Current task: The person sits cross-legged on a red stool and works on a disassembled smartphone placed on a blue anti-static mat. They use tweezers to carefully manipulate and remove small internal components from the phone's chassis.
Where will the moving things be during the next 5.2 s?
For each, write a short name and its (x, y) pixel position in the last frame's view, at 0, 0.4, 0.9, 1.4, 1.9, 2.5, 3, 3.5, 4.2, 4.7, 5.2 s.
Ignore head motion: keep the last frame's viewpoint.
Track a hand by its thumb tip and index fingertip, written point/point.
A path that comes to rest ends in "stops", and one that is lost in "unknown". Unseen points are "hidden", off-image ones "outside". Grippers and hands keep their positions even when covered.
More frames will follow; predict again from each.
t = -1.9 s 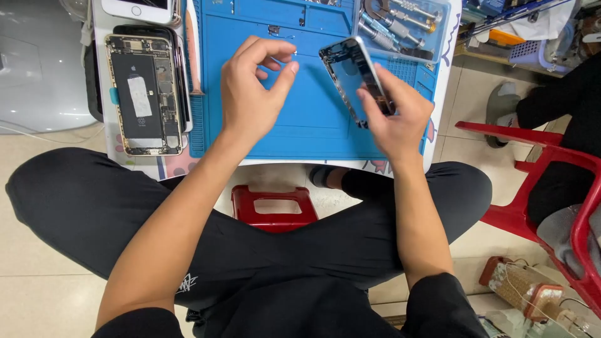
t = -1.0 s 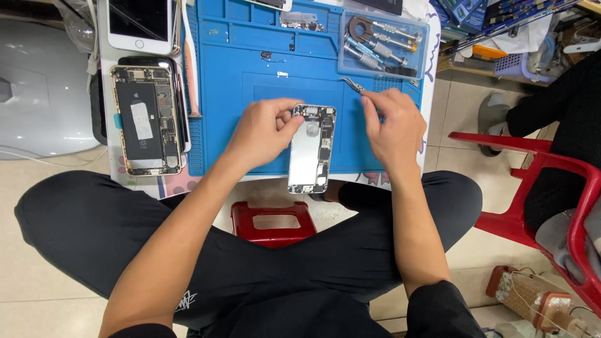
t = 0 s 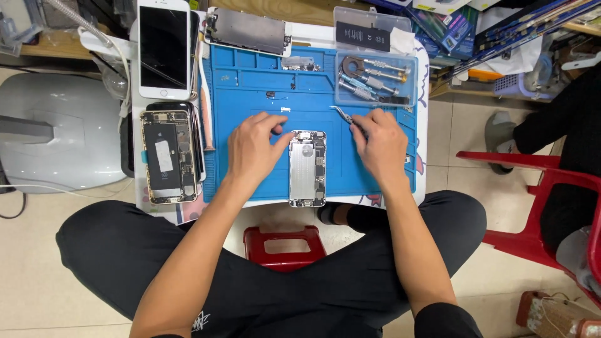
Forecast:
curved metal tweezers: (349, 119) (332, 118) (293, 99) (287, 97) (287, 97) (288, 98) (294, 99) (293, 102) (303, 97) (329, 145) (321, 146)
small black flex-cable component: (270, 95) (270, 95) (270, 95) (270, 95) (270, 95) (270, 95) (272, 95) (272, 94) (285, 85) (309, 134) (300, 135)
left hand: (288, 139)/(286, 124) (288, 159)/(289, 143) (287, 156)/(287, 142) (289, 157)/(286, 136) (291, 157)/(287, 138) (294, 149)/(283, 129) (282, 118)/(264, 98) (280, 119)/(266, 97) (270, 128)/(252, 97) (291, 156)/(285, 134) (291, 156)/(289, 133)
right hand: (354, 125)/(354, 122) (334, 128)/(337, 111) (298, 101)/(292, 94) (297, 100)/(290, 94) (297, 100)/(289, 95) (298, 101)/(291, 95) (303, 99)/(297, 95) (299, 99)/(293, 99) (312, 94)/(304, 103) (336, 144)/(332, 151) (325, 142)/(319, 145)

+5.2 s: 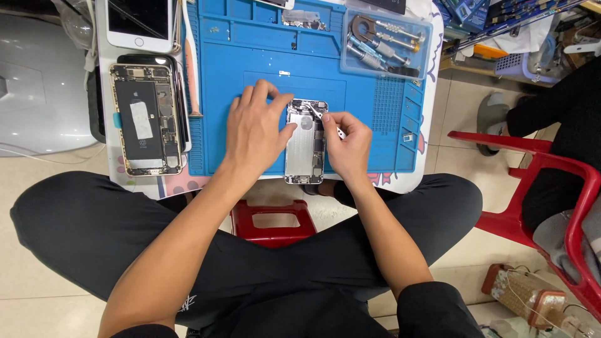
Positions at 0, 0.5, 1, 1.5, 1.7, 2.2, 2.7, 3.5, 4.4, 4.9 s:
curved metal tweezers: (324, 118) (326, 120) (331, 111) (332, 127) (326, 130) (318, 124) stops
left hand: (289, 128)/(288, 102) (291, 124)/(293, 106) (288, 122)/(292, 105) (290, 122)/(292, 104) (291, 122)/(292, 105) (290, 113)/(293, 107) (289, 109)/(289, 109) (290, 112)/(288, 108) (299, 115)/(288, 107) (292, 117)/(292, 106)
right hand: (328, 114)/(321, 117) (325, 113)/(320, 115) (337, 115)/(333, 110) (328, 129)/(325, 121) (320, 127)/(321, 120) (312, 123)/(314, 119) stops

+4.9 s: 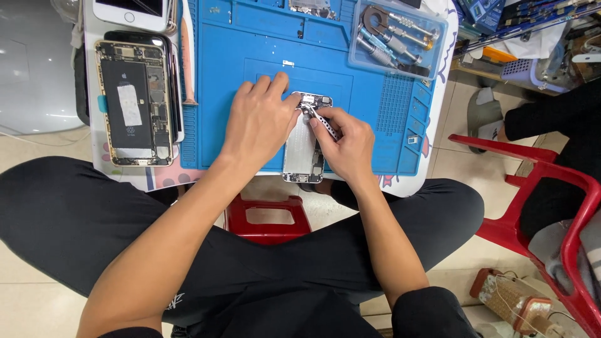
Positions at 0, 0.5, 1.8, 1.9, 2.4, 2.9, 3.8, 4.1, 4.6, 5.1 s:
curved metal tweezers: (324, 123) (326, 124) (324, 114) (323, 110) (323, 112) (324, 115) (318, 122) (315, 124) stops

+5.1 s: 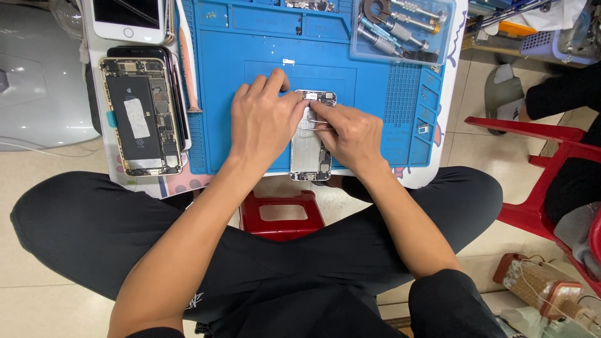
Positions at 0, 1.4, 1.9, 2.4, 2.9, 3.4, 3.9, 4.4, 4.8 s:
curved metal tweezers: (320, 125) (329, 111) (349, 105) (333, 109) stops
left hand: (303, 101)/(295, 100) (312, 93)/(294, 100) (309, 91)/(296, 99) (311, 94)/(295, 99) stops
right hand: (319, 116)/(313, 109) (326, 105)/(323, 106) (341, 104)/(342, 97) (331, 106)/(333, 103) stops

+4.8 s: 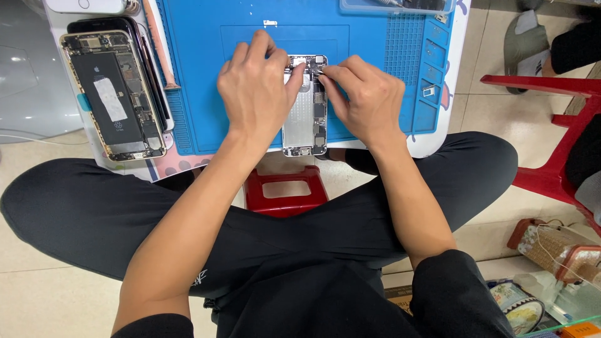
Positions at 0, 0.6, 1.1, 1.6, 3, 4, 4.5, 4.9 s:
curved metal tweezers: (321, 73) (322, 72) (321, 74) (319, 73) (337, 59) (336, 52) stops
left hand: (303, 61)/(280, 69) (303, 61)/(282, 68) (303, 60)/(281, 69) (303, 61)/(280, 68) (304, 62)/(280, 69) (302, 63)/(279, 68) (302, 64)/(278, 68) (288, 67)/(282, 68)
right hand: (324, 70)/(326, 71) (326, 69)/(328, 71) (324, 68)/(326, 75) (324, 66)/(326, 74) (312, 62)/(326, 56) stops

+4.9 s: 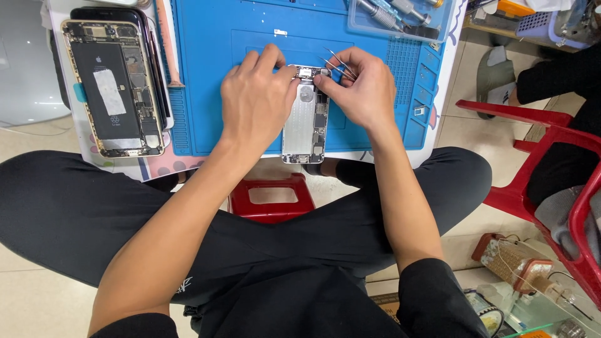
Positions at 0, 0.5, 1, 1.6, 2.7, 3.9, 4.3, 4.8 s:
curved metal tweezers: (342, 69) (342, 69) (344, 71) (339, 98) (336, 91) stops
left hand: (296, 77)/(290, 77) (305, 82)/(306, 81) (307, 86)/(308, 81) (309, 89)/(309, 82) stops
right hand: (318, 78)/(331, 72) (318, 77)/(331, 72) (319, 77)/(332, 71) (338, 95)/(336, 91) (338, 92)/(331, 90) stops

